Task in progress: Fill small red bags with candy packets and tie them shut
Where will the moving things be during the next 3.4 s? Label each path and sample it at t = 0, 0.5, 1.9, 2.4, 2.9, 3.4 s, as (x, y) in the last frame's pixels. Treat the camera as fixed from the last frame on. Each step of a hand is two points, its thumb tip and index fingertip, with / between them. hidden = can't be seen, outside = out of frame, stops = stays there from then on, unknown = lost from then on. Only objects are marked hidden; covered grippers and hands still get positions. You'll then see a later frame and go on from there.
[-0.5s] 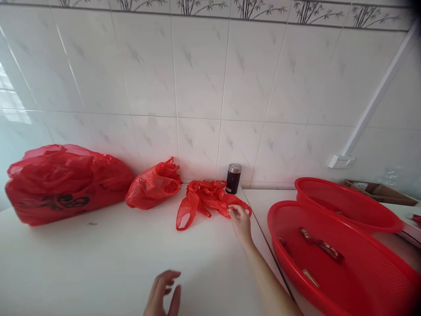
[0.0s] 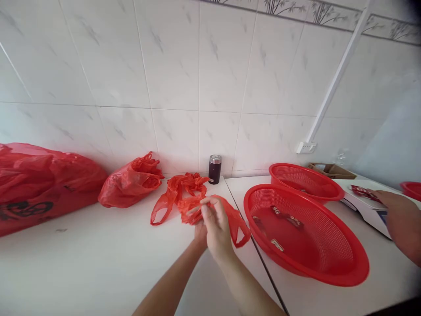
small red plastic bag: (220, 215) (202, 275) (172, 283) (169, 313) (160, 293) (171, 287)
right hand: (205, 205)/(201, 205) (232, 206)/(227, 205) (219, 252)/(209, 253) (181, 302)/(172, 310) outside/(166, 294) (202, 253)/(206, 257)

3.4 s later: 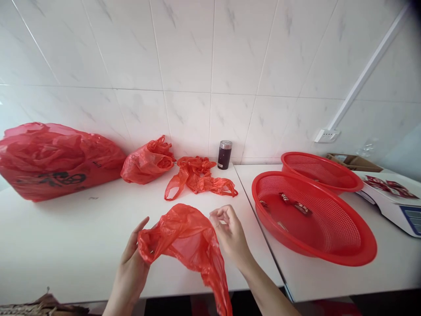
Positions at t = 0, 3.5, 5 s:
small red plastic bag: (185, 239) (231, 258) (206, 253)
bunch of red candy packets: (287, 207) (271, 202) (219, 251)
left hand: (152, 232)/(148, 219) (197, 249)/(187, 220) unknown
right hand: (211, 222)/(214, 226) (256, 192)/(251, 190) (258, 263)/(253, 252)

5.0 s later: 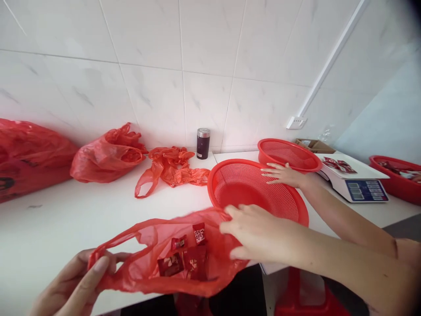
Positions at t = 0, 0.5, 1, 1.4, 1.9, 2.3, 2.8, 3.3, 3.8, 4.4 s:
small red plastic bag: (178, 255) hidden hidden hidden (117, 257) (139, 260) (155, 231) (165, 221) (168, 222) (162, 229)
bunch of red candy packets: (185, 256) (163, 265) hidden hidden hidden hidden hidden hidden hidden hidden
right hand: (232, 254)/(227, 243) (218, 175)/(208, 163) (154, 160)/(138, 151) (136, 180)/(135, 170) (157, 181)/(150, 177) (151, 201)/(147, 207) (190, 199)/(194, 202) (191, 209)/(191, 207) (197, 210)/(195, 208) (194, 210)/(199, 207)

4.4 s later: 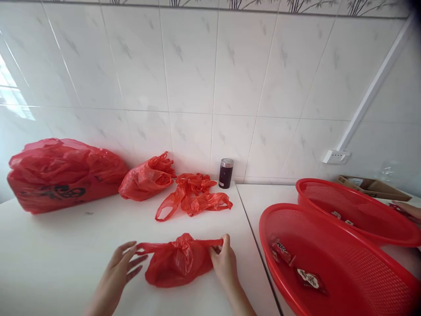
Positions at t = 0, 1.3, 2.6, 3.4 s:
small red plastic bag: (179, 262) (13, 253) stops
small red plastic bag: (206, 203) (202, 201) (177, 247) (183, 247)
left hand: (136, 243)/(136, 242) (121, 223)/(121, 219) (154, 243)/(155, 242) (147, 257)/(150, 253)
right hand: (212, 245)/(217, 243) (219, 205)/(215, 204) (204, 260)/(201, 258) (228, 241)/(223, 231)

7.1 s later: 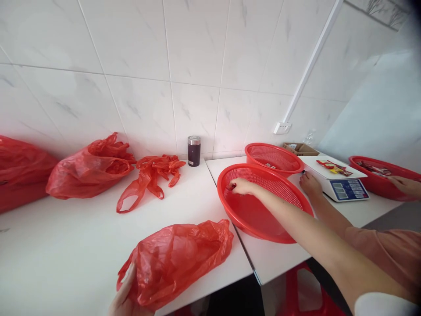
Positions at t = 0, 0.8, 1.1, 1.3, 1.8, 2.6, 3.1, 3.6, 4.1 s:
small red plastic bag: (176, 262) (148, 265) (151, 268) (137, 256) (123, 242) (142, 252) (136, 253) (137, 237) (141, 261)
bunch of red candy packets: hidden (170, 250) (160, 261) hidden hidden hidden hidden hidden hidden
left hand: (141, 270)/(143, 249) (112, 265)/(110, 257) unknown

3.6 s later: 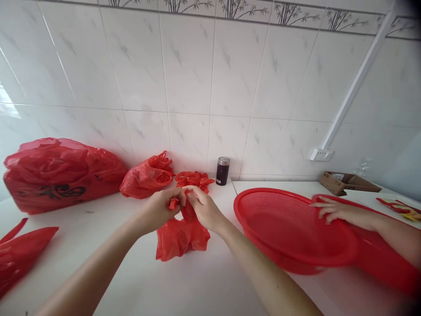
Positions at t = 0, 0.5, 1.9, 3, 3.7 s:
small red plastic bag: (182, 233) (183, 253) (197, 232) (195, 239) (183, 250)
left hand: (179, 208)/(182, 208) (174, 216)/(181, 213) (177, 220)/(182, 216) (172, 225)/(180, 227) (157, 228)/(157, 243)
right hand: (189, 193)/(182, 189) (188, 212)/(185, 217) (216, 222)/(213, 222) (211, 220)/(210, 218) (202, 235)/(208, 233)

